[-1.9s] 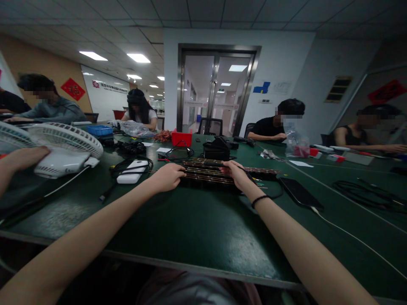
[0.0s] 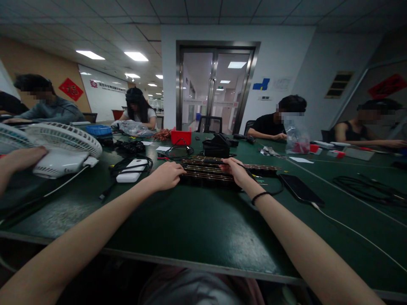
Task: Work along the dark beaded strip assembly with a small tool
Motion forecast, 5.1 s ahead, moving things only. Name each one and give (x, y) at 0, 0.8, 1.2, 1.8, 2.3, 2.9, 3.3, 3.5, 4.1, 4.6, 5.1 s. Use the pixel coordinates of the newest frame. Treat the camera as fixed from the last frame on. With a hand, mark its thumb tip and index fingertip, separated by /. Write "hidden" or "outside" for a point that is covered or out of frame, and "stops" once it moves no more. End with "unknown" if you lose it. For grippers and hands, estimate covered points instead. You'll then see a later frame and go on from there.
left hand: (178, 176)/(185, 174) (182, 169)/(185, 168) stops
right hand: (221, 161)/(223, 162) (221, 161)/(223, 162) (221, 161)/(223, 162) (220, 162)/(223, 163) (221, 162)/(223, 162) (227, 158)/(229, 158) (227, 159)/(228, 159) (227, 158)/(228, 159) (226, 160)/(231, 166) stops

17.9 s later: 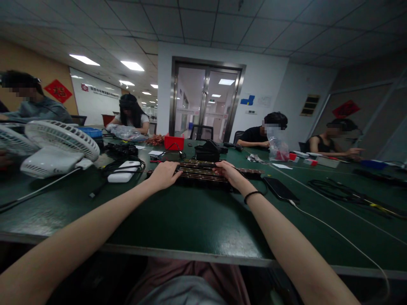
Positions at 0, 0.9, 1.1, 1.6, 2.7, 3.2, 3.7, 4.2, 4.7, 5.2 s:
left hand: (181, 172)/(180, 166) (181, 181)/(182, 170) (181, 181)/(182, 170) (180, 178)/(180, 167) (175, 173)/(180, 171) (175, 174)/(181, 172) (175, 173)/(181, 172) (175, 174)/(181, 173) (175, 173)/(181, 173) (172, 171)/(178, 170)

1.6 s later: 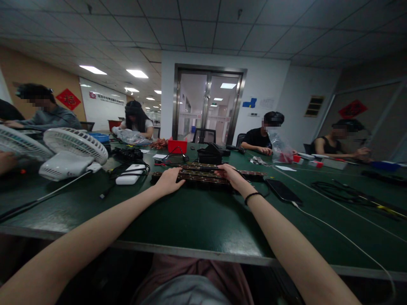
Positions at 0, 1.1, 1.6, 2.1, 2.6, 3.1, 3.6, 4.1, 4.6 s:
left hand: (183, 180)/(183, 170) (178, 176)/(183, 174) stops

